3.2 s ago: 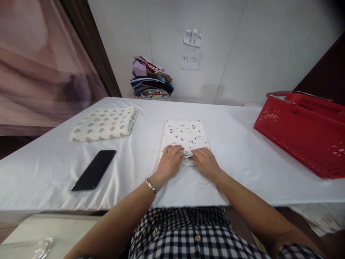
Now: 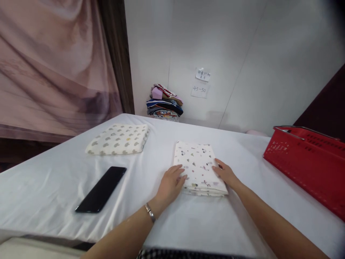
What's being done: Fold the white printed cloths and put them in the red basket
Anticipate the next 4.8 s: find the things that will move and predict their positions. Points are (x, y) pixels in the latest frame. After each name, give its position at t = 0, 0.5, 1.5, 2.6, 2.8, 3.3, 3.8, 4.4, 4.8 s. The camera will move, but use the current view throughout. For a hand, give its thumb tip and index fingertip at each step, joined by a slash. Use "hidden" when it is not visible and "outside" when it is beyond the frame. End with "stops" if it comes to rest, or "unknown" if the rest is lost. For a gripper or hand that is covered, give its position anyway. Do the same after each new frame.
white cloth with small colorful prints: (198, 167) (198, 167) (192, 159) stops
left hand: (185, 177)/(186, 172) (179, 173)/(176, 163) (171, 145)/(171, 136) (180, 179)/(182, 171) (187, 176)/(189, 172) (186, 173)/(187, 170) (185, 173)/(186, 173) (182, 175)/(184, 172) (183, 172)/(184, 170)
right hand: (213, 166)/(214, 160) (210, 152)/(213, 150) (216, 160)/(217, 158) (228, 172)/(226, 168) (222, 177)/(219, 174) (206, 174)/(202, 172) (208, 175)/(202, 174) (207, 179)/(202, 174) (208, 174)/(203, 170)

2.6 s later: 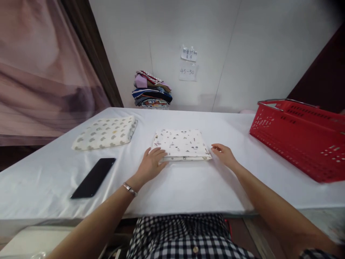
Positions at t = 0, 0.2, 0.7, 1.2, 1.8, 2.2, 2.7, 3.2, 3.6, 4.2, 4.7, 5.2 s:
left hand: (166, 162)/(168, 155) (172, 158)/(175, 154) (171, 156)/(173, 153) (169, 155)/(171, 156) (167, 158)/(170, 155) (168, 155)/(170, 153) (172, 158)/(172, 152) (175, 156)/(176, 151) (164, 156)/(169, 150) (165, 156)/(170, 155) (167, 161)/(171, 152) (168, 156)/(170, 151)
right hand: (211, 150)/(210, 147) (205, 155)/(202, 153) (190, 154)/(187, 153) (191, 155)/(187, 155) (191, 159)/(187, 155) (192, 154)/(188, 151) (191, 156)/(187, 153) (191, 152)/(187, 151) (194, 155)/(190, 151) (197, 155)/(190, 154) (196, 160)/(190, 153) (197, 154)/(192, 151)

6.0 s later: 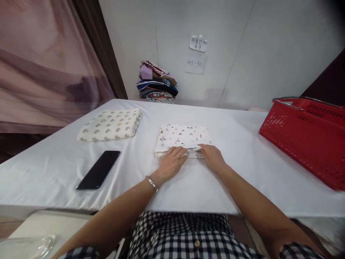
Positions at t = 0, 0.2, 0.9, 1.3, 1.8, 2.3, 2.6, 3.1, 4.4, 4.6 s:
left hand: (184, 157)/(187, 156) (188, 156)/(188, 155) (188, 153)/(188, 155) (188, 153)/(189, 156) (187, 152)/(189, 154) (188, 152)/(190, 154) (188, 153)/(190, 155) (189, 154)/(190, 157) (199, 148)/(200, 142) (209, 146)/(209, 142)
right hand: (203, 150)/(198, 146) (203, 150)/(198, 146) (202, 150)/(198, 146) (201, 151)/(197, 146) (199, 157)/(197, 145) (205, 154)/(202, 152) (207, 155)/(205, 154) (214, 158)/(211, 159) (216, 157)/(213, 157) (216, 157)/(214, 158)

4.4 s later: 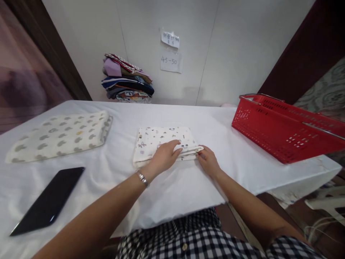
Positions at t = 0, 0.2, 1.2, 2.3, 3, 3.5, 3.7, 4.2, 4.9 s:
left hand: (181, 149)/(181, 143) (191, 146)/(190, 141) (192, 149)/(189, 143) (184, 156)/(184, 152) (181, 157)/(181, 158) stops
right hand: (198, 155)/(196, 156) (199, 155)/(197, 156) (202, 156)/(199, 156) (194, 158)/(191, 149) (191, 151)/(187, 147) (190, 153)/(186, 149) (192, 155)/(189, 148) (196, 157)/(194, 153) (197, 156)/(195, 152)

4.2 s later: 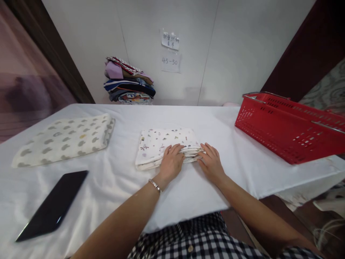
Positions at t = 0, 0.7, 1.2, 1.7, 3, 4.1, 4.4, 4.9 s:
left hand: (184, 156)/(184, 159) (184, 158)/(185, 160) (184, 158)/(185, 161) (184, 158)/(185, 161) (184, 159)/(184, 163) (185, 137)/(181, 132) (181, 137)/(177, 131) (180, 137)/(177, 131)
right hand: (200, 159)/(197, 154) (200, 157)/(198, 153) (200, 157)/(198, 156) (201, 155)/(200, 155) (199, 157)/(199, 157) (202, 158)/(198, 160) (204, 160)/(199, 163) (202, 157)/(198, 157)

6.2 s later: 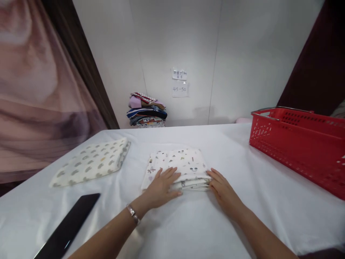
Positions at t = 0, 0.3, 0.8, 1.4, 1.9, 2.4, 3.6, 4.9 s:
left hand: (179, 192)/(181, 174) (172, 191)/(176, 177) (171, 190)/(176, 180) (173, 189)/(176, 180) (170, 185)/(174, 186) (175, 189)/(177, 186) (178, 187)/(180, 189) (144, 174)/(139, 172)
right hand: (212, 185)/(208, 188) (212, 186)/(210, 191) (210, 189)/(208, 189) (196, 189)/(196, 189) (194, 190)/(193, 191) (197, 185)/(191, 179) (184, 179)/(180, 174) (184, 192)/(178, 182)

